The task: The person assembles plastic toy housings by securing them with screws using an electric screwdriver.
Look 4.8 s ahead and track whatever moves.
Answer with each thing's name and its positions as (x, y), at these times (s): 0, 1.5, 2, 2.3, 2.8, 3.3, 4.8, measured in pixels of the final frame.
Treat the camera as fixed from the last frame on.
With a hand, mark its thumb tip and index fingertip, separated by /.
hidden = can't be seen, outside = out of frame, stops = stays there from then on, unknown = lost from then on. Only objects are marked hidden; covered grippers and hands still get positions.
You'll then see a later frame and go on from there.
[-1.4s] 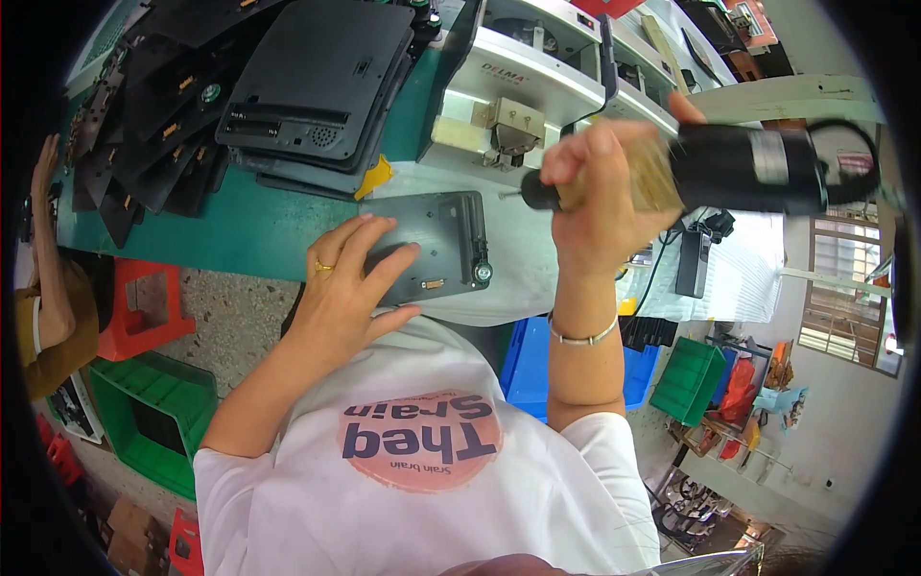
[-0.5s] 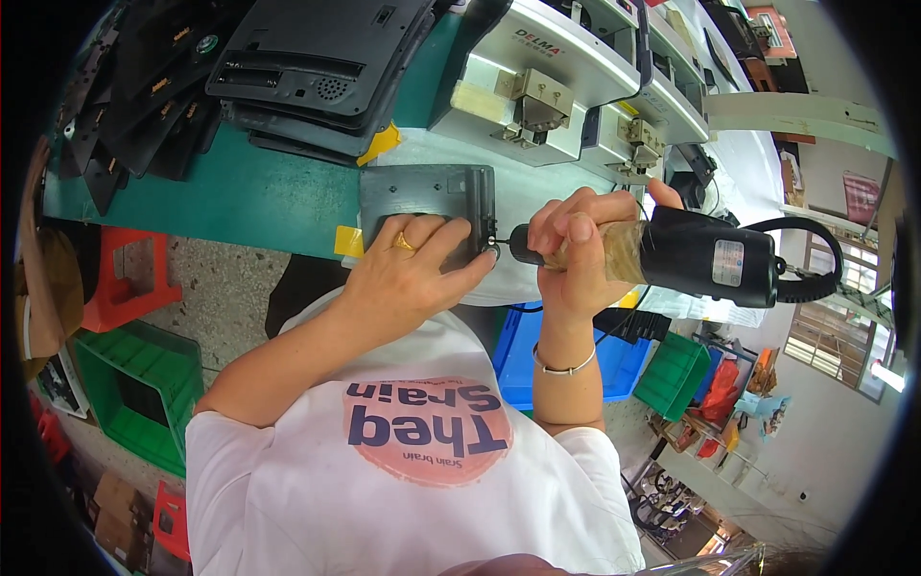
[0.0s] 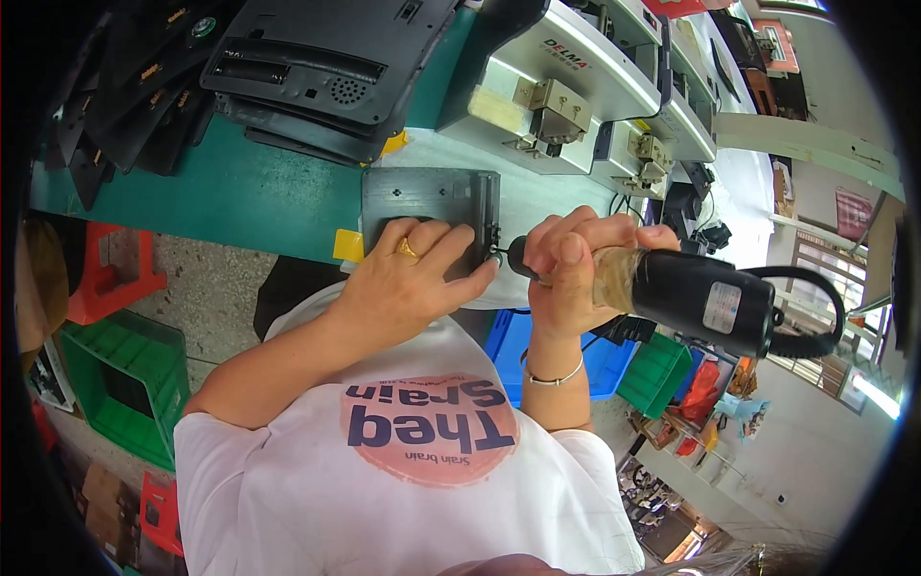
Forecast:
black electric screwdriver with taped grip: (639, 282) (730, 233) (740, 248) (740, 274) (751, 271) (751, 267) (747, 247)
black plastic housing plate with green wheel: (430, 219) (430, 214) (429, 213) (432, 213) (422, 230) (424, 241) (431, 215)
left hand: (455, 288)/(487, 271) (455, 288)/(486, 268) (455, 288)/(484, 266) (455, 288)/(486, 267) (441, 293)/(472, 284) (448, 295)/(478, 285) (440, 284)/(483, 270)
right hand: (565, 236)/(644, 226) (683, 144)/(759, 165) (703, 165)/(766, 179) (718, 216)/(770, 216) (733, 252)/(771, 239) (734, 245)/(774, 237) (725, 204)/(781, 209)

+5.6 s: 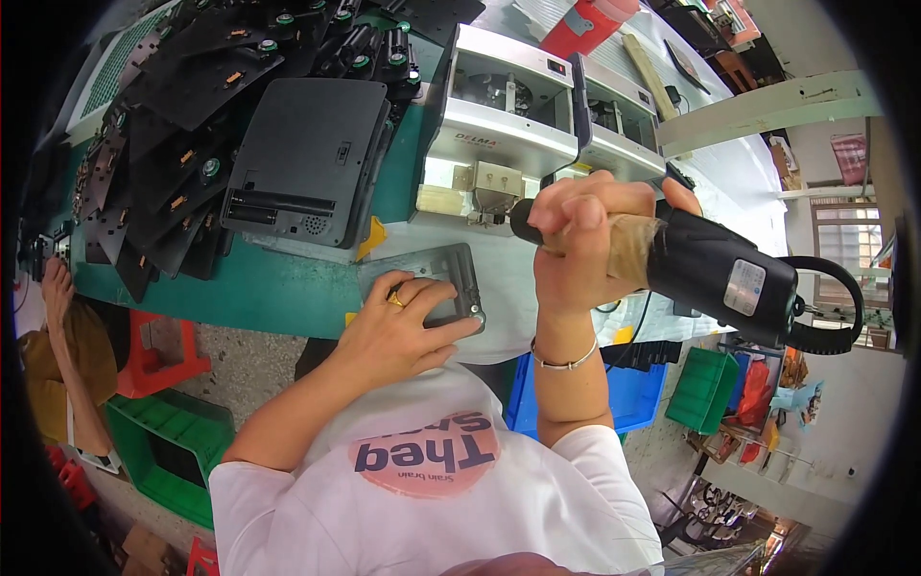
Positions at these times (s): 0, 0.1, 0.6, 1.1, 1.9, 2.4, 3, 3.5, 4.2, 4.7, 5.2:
black electric screwdriver with taped grip: (653, 252) (647, 238) (630, 231) (638, 241) (652, 273) (607, 345) (589, 354) (582, 363) (726, 255) (713, 240) (707, 218)
right hand: (576, 192)/(665, 171) (582, 190)/(667, 171) (559, 180)/(649, 152) (574, 187)/(665, 173) (591, 238)/(657, 182) (556, 326)/(627, 280) (532, 332)/(608, 285) (525, 328)/(592, 324) (692, 209)/(745, 211) (676, 196)/(726, 192) (666, 182)/(715, 167)

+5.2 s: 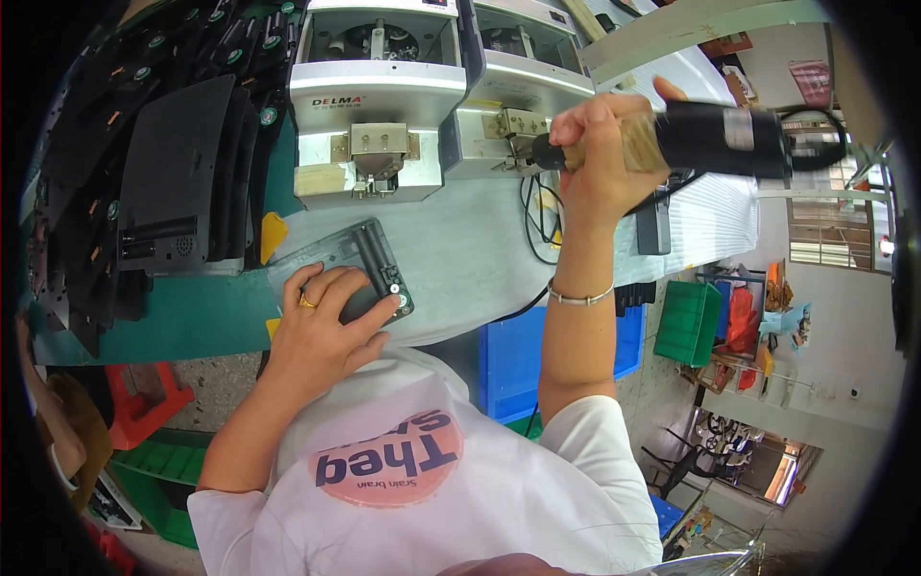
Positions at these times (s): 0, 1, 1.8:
black electric screwdriver with taped grip: (658, 141) (478, 309) (445, 331)
left hand: (376, 340)/(393, 306) (356, 351)/(357, 328) (349, 345)/(357, 332)
right hand: (597, 103)/(659, 80) (400, 308)/(472, 216) (358, 330)/(415, 237)

